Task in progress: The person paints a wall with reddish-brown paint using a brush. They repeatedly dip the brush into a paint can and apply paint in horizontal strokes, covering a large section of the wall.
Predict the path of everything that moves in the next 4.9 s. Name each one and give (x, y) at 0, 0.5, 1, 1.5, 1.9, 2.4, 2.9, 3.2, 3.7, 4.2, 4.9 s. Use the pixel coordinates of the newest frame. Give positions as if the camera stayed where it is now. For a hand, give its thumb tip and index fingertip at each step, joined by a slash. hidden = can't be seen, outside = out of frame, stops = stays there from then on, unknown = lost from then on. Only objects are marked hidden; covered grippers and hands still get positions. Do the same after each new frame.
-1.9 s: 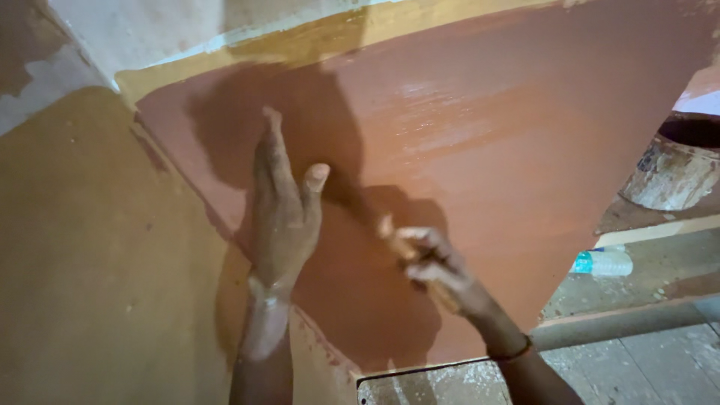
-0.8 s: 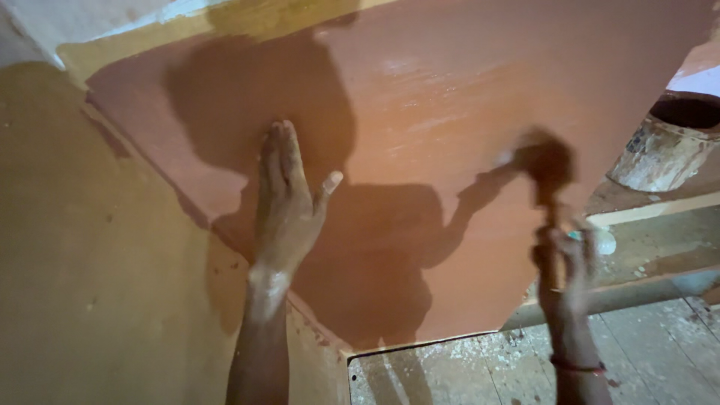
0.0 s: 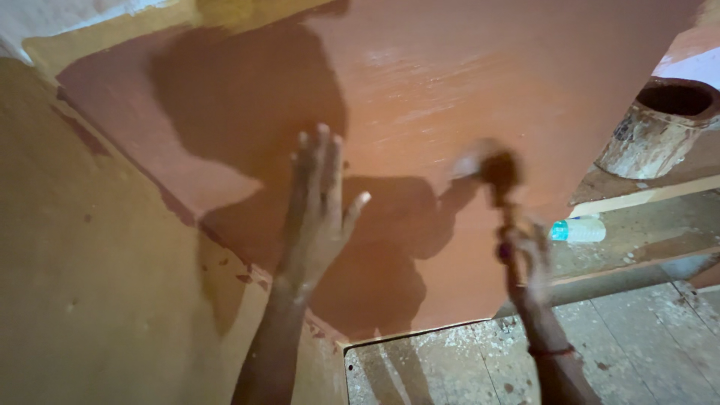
wooden-handled paintbrush: (506, 205) (383, 253) (531, 217) (331, 308) (453, 239) (328, 308) (506, 255) (389, 241) (463, 233) (392, 304) (506, 247)
left hand: (371, 194)/(334, 139) (366, 201)/(354, 157) (337, 208)/(324, 164) (346, 208)/(324, 163) (338, 209)/(314, 167) (335, 216)/(307, 174) (334, 219)/(300, 175) (341, 221)/(304, 176) (341, 224)/(301, 179) (367, 232)/(332, 182) (431, 221)/(403, 173)
right hand: (514, 238)/(515, 224) (410, 286)/(405, 264) (521, 256)/(522, 245) (361, 302)/(353, 283) (462, 268)/(462, 251) (351, 312)/(345, 296) (484, 275)/(500, 265) (377, 272)/(389, 256) (480, 269)/(484, 253) (406, 320)/(399, 303) (507, 277)/(513, 265)

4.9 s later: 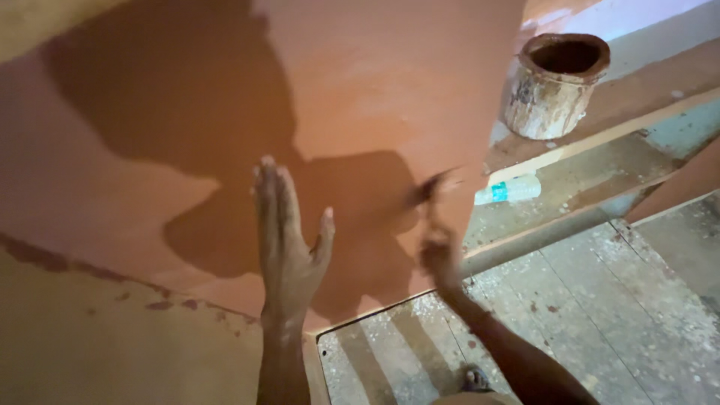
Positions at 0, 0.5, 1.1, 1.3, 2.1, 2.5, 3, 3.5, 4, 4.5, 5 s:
wooden-handled paintbrush: (433, 214) (493, 202) (615, 66) (598, 71) (630, 52) (668, 49) (706, 36) (707, 31) outside outside (557, 102)
left hand: (325, 212)/(277, 169) (458, 185)/(446, 133) (609, 188)/(613, 131) (584, 196)/(593, 140) (587, 209)/(578, 155) (594, 206)/(588, 152) (604, 209)/(594, 153) (597, 213)/(585, 157) (519, 192)/(506, 138) (389, 122)/(374, 56) (306, 122)/(277, 37)
right hand: (436, 242)/(442, 229) (514, 240)/(508, 220) (608, 74)/(631, 69) (579, 81)/(599, 66) (638, 44)/(639, 46) (682, 39)/(681, 40) outside outside outside outside/(719, 154) (547, 122)/(551, 109)

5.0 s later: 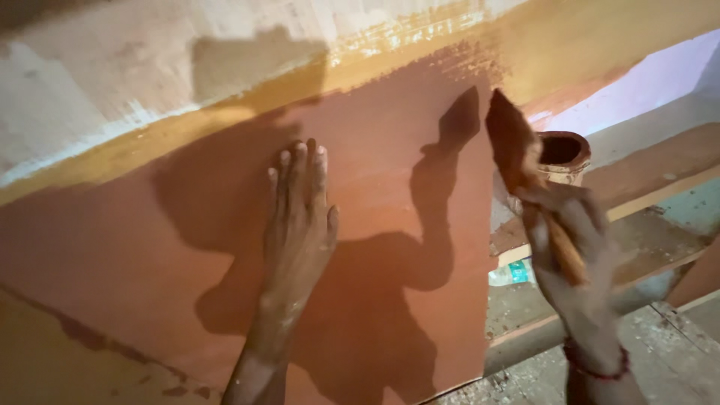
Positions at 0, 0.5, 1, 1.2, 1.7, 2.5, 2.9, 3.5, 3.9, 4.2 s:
wooden-handled paintbrush: (529, 186) (367, 220) (417, 178) (328, 258) (574, 190) (529, 213) (422, 240) (561, 231) (388, 305) (502, 254)
left hand: (334, 205)/(315, 149) (262, 184)/(248, 135) (262, 188)/(252, 139) (254, 196)/(241, 144) (281, 208)/(268, 150) (292, 226)/(285, 168) (294, 219)/(289, 166) (302, 243)/(297, 192) (351, 253)/(349, 211) (360, 267)/(350, 222)
right hand: (524, 201)/(525, 191) (391, 288)/(369, 261) (429, 215)/(415, 209) (375, 295)/(368, 293) (557, 210)/(559, 209) (532, 247)/(531, 249) (444, 291)/(432, 285) (550, 258)/(549, 254) (425, 327)/(419, 309) (503, 281)/(503, 273)

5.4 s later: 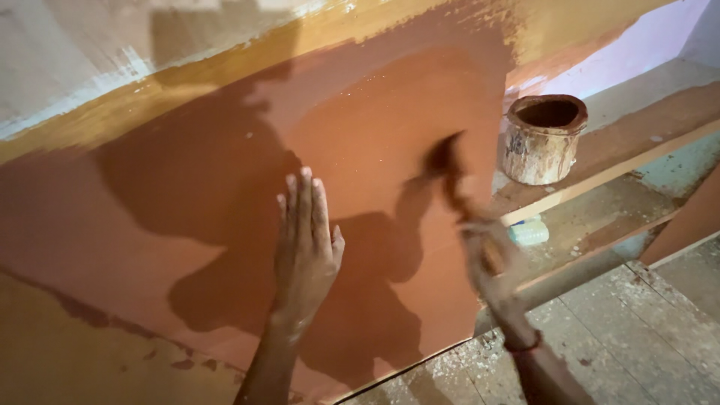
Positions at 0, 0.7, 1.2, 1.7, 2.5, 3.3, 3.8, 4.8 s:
wooden-handled paintbrush: (462, 200) (545, 137) (368, 162) (413, 140) (484, 140) (440, 187) (273, 301) (409, 239)
left hand: (333, 225)/(313, 180) (254, 197)/(226, 140) (224, 182)/(180, 127) (218, 187)/(187, 138) (229, 216)/(186, 158) (221, 229)/(179, 172) (221, 221)/(188, 173) (241, 232)/(195, 180)
right hand: (467, 231)/(461, 228) (537, 160)/(532, 157) (404, 196)/(394, 189) (413, 178)/(407, 168) (472, 163)/(472, 161) (441, 214)/(437, 209) (315, 302)/(308, 302) (434, 276)/(429, 260)

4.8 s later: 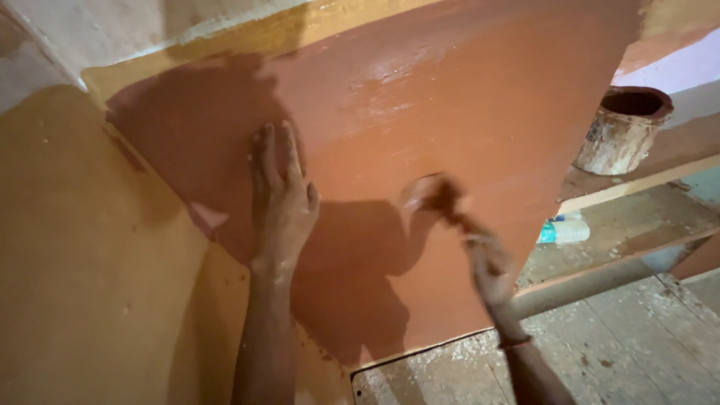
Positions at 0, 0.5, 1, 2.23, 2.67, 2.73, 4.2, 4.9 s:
wooden-handled paintbrush: (456, 214) (427, 239) (563, 217) (373, 196) (375, 119) (403, 112) (397, 186) (569, 158)
left hand: (311, 182)/(283, 122) (314, 180)/(288, 123) (319, 180)/(290, 120) (265, 160)/(229, 98) (231, 140)/(184, 69) (239, 141)/(191, 72) (286, 150)/(268, 86) (298, 161)/(281, 96)
right hand: (477, 252)/(475, 236) (442, 274)/(434, 262) (564, 242)/(565, 234) (411, 230)/(402, 208) (404, 153)/(393, 147) (430, 137)/(420, 131) (423, 230)/(416, 210) (563, 174)/(560, 171)

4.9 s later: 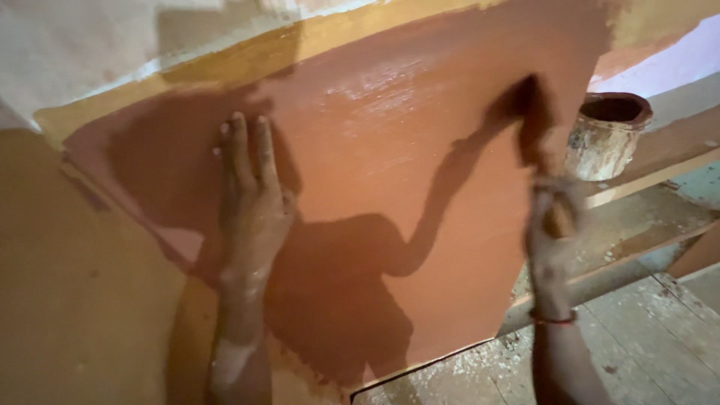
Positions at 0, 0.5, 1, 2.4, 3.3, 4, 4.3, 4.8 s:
wooden-handled paintbrush: (543, 169) (487, 159) (499, 130) (538, 167) (501, 195) (401, 280) (525, 223) (480, 245)
left hand: (275, 182)/(255, 120) (284, 154)/(281, 92) (282, 154)/(268, 90) (282, 167)/(264, 98) (284, 171)/(271, 100) (293, 181)/(280, 111) (288, 182)/(275, 116) (290, 191)/(269, 129)
right hand: (539, 184)/(536, 182) (508, 192)/(502, 185) (501, 170)/(498, 162) (556, 197)/(551, 188) (514, 224)/(510, 216) (434, 314)/(432, 303) (530, 255)/(530, 248) (486, 281)/(484, 277)

